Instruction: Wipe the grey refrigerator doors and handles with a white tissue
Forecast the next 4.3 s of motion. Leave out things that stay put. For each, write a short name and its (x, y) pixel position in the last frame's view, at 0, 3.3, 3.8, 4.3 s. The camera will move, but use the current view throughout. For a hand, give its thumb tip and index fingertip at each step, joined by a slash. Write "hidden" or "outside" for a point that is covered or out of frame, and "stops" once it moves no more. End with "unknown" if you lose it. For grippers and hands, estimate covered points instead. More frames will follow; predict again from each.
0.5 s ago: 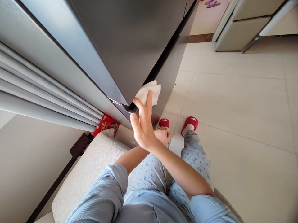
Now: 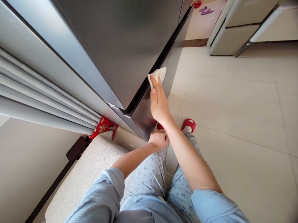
white tissue: (157, 76) (166, 58) (169, 52) (172, 47)
right hand: (152, 91)/(149, 76) (160, 62)/(157, 60) unknown

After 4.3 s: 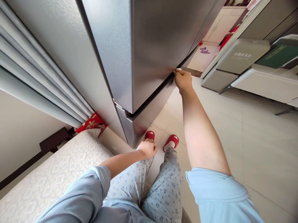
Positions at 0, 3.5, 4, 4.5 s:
white tissue: (178, 70) (137, 117) (140, 122) (140, 121)
right hand: (176, 68)/(171, 71) (132, 125)/(138, 110) (129, 132)/(143, 121) (128, 129)/(140, 115)

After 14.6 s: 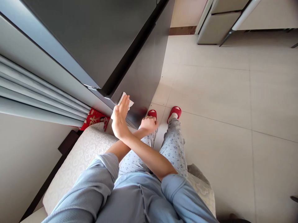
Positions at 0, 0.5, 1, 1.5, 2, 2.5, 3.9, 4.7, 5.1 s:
white tissue: (123, 104) (132, 113) (142, 128) (148, 138) (134, 110) (136, 120) (140, 110) (146, 70) (143, 98)
left hand: (155, 122)/(154, 123) (155, 122)/(156, 124) (145, 123)/(149, 114) (143, 132)/(150, 130) (135, 114)/(139, 106) (138, 126)/(140, 119) (142, 116)/(143, 109) (150, 81)/(147, 69) (146, 106)/(146, 97)
right hand: (116, 105)/(125, 94) (130, 106)/(131, 100) (154, 130)/(152, 120) (157, 138)/(152, 130) (173, 148)/(174, 139) (174, 142)/(181, 134) stops

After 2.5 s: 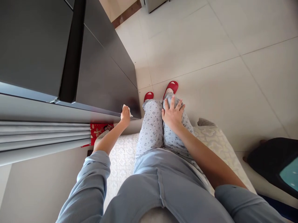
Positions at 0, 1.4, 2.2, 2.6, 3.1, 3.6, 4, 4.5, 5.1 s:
white tissue: (127, 111) (124, 101) (104, 67) (121, 90) (110, 74) (96, 54) (117, 78) (113, 73) (98, 47)
left hand: (131, 115)/(130, 108) (129, 105)/(127, 99) (113, 73)/(105, 66) (126, 95)/(123, 88) (114, 79)/(112, 72) (105, 62)/(99, 53) (123, 83)/(120, 76) (118, 76)/(115, 71) (108, 52)/(100, 45)

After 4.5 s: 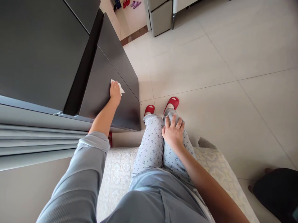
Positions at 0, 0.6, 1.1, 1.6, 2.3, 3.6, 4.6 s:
white tissue: (117, 87) (107, 63) (123, 84) (129, 105) (105, 67) (117, 90) (135, 131)
left hand: (122, 90)/(120, 84) (116, 69)/(109, 62) (129, 87)/(125, 83) (132, 108)/(131, 103) (120, 71)/(110, 66) (122, 94)/(120, 88) (127, 128)/(137, 126)
right hand: (165, 127)/(167, 117) (164, 127)/(167, 116) (164, 127)/(166, 117) (164, 127)/(166, 117) (165, 127)/(167, 117) (165, 128)/(166, 118) (162, 130)/(163, 125)

